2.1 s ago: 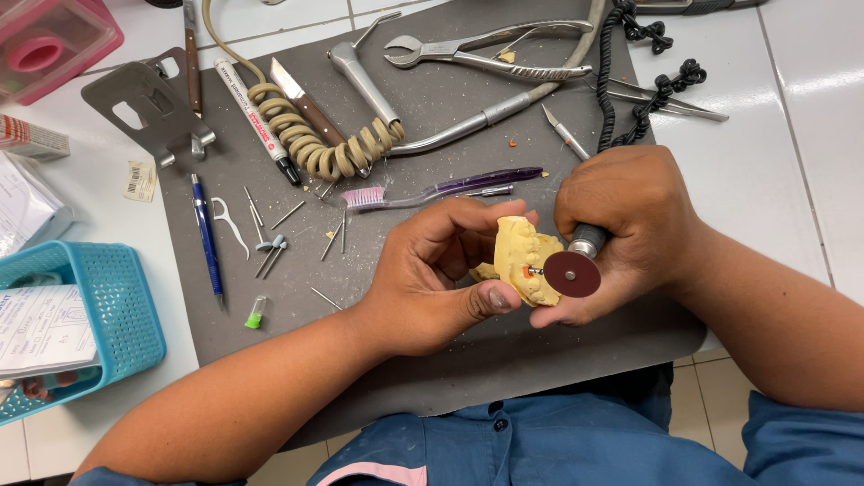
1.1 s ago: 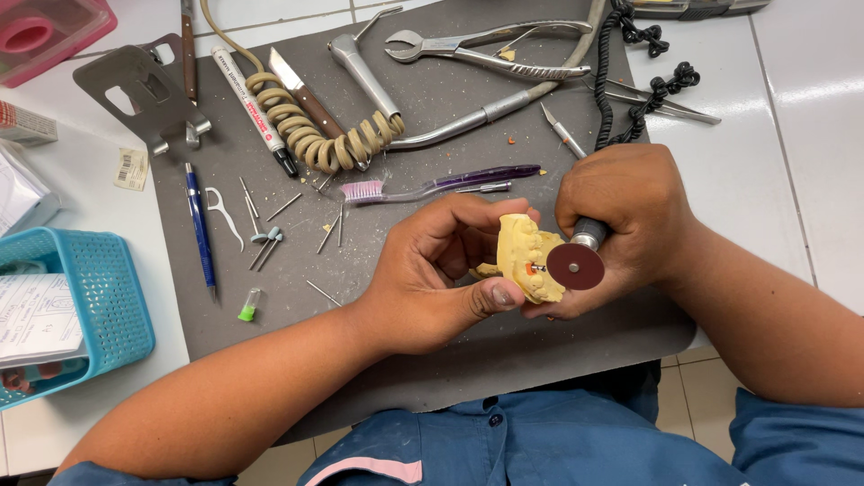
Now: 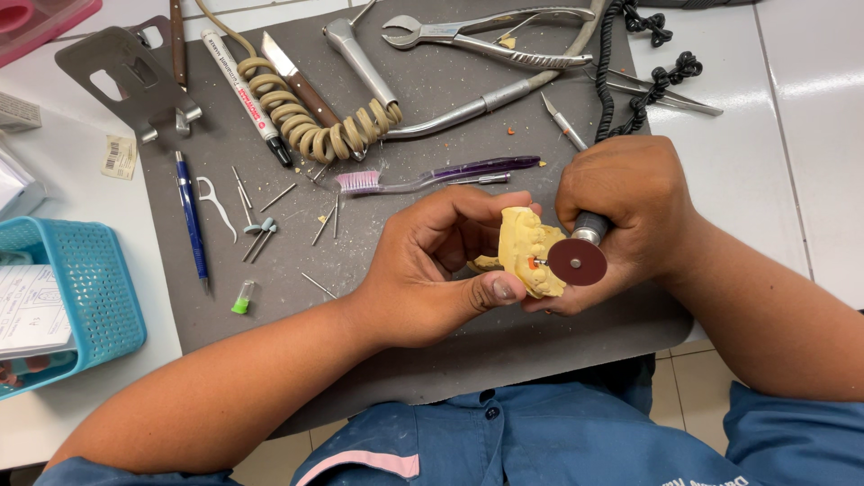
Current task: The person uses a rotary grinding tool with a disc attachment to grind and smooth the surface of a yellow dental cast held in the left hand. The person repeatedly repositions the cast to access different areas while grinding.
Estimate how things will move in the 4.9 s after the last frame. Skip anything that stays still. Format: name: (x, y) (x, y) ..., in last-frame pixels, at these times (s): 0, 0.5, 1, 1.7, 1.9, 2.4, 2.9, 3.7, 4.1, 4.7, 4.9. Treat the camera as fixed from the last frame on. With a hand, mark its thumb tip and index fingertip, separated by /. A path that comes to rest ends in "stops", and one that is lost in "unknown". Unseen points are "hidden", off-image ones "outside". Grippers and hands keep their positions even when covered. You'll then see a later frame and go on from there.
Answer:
left hand: (509, 290)/(510, 228) (511, 292)/(516, 224) (512, 290)/(522, 214) (515, 292)/(521, 221) (514, 291)/(521, 220) (515, 290)/(522, 219) (516, 291)/(524, 219) stops

